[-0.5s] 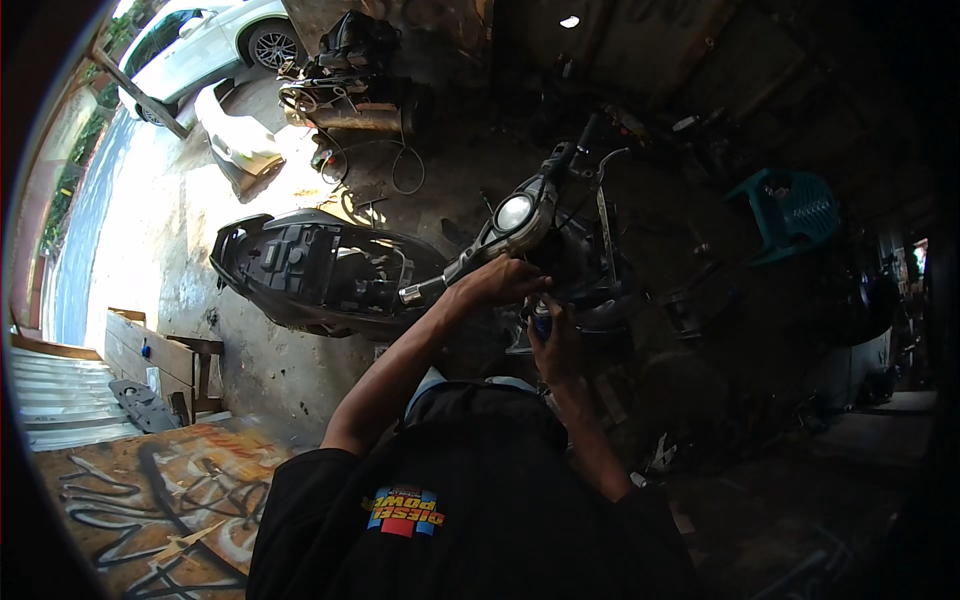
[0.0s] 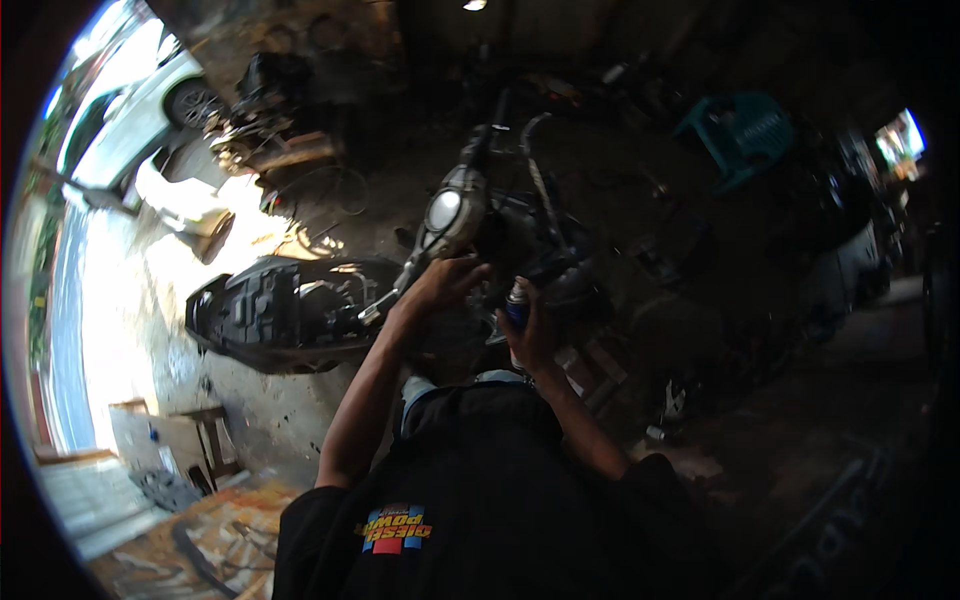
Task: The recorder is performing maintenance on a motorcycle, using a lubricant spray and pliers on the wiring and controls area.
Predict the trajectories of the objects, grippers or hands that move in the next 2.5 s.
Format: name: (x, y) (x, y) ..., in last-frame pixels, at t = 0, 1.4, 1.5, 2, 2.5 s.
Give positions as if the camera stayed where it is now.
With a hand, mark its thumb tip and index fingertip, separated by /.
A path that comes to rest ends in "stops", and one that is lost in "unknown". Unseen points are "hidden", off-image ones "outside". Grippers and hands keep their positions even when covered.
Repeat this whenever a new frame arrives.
blue lubricant spray can: (516, 309) (557, 478) (554, 481) (551, 468) (578, 453)
left hand: (482, 268)/(478, 276) (444, 262)/(451, 261) (442, 260)/(449, 255) (424, 269)/(428, 265) (461, 323)/(465, 313)
right hand: (503, 312)/(522, 281) (584, 477)/(581, 476) (581, 479)/(578, 478) (576, 459)/(579, 470) (596, 435)/(608, 445)

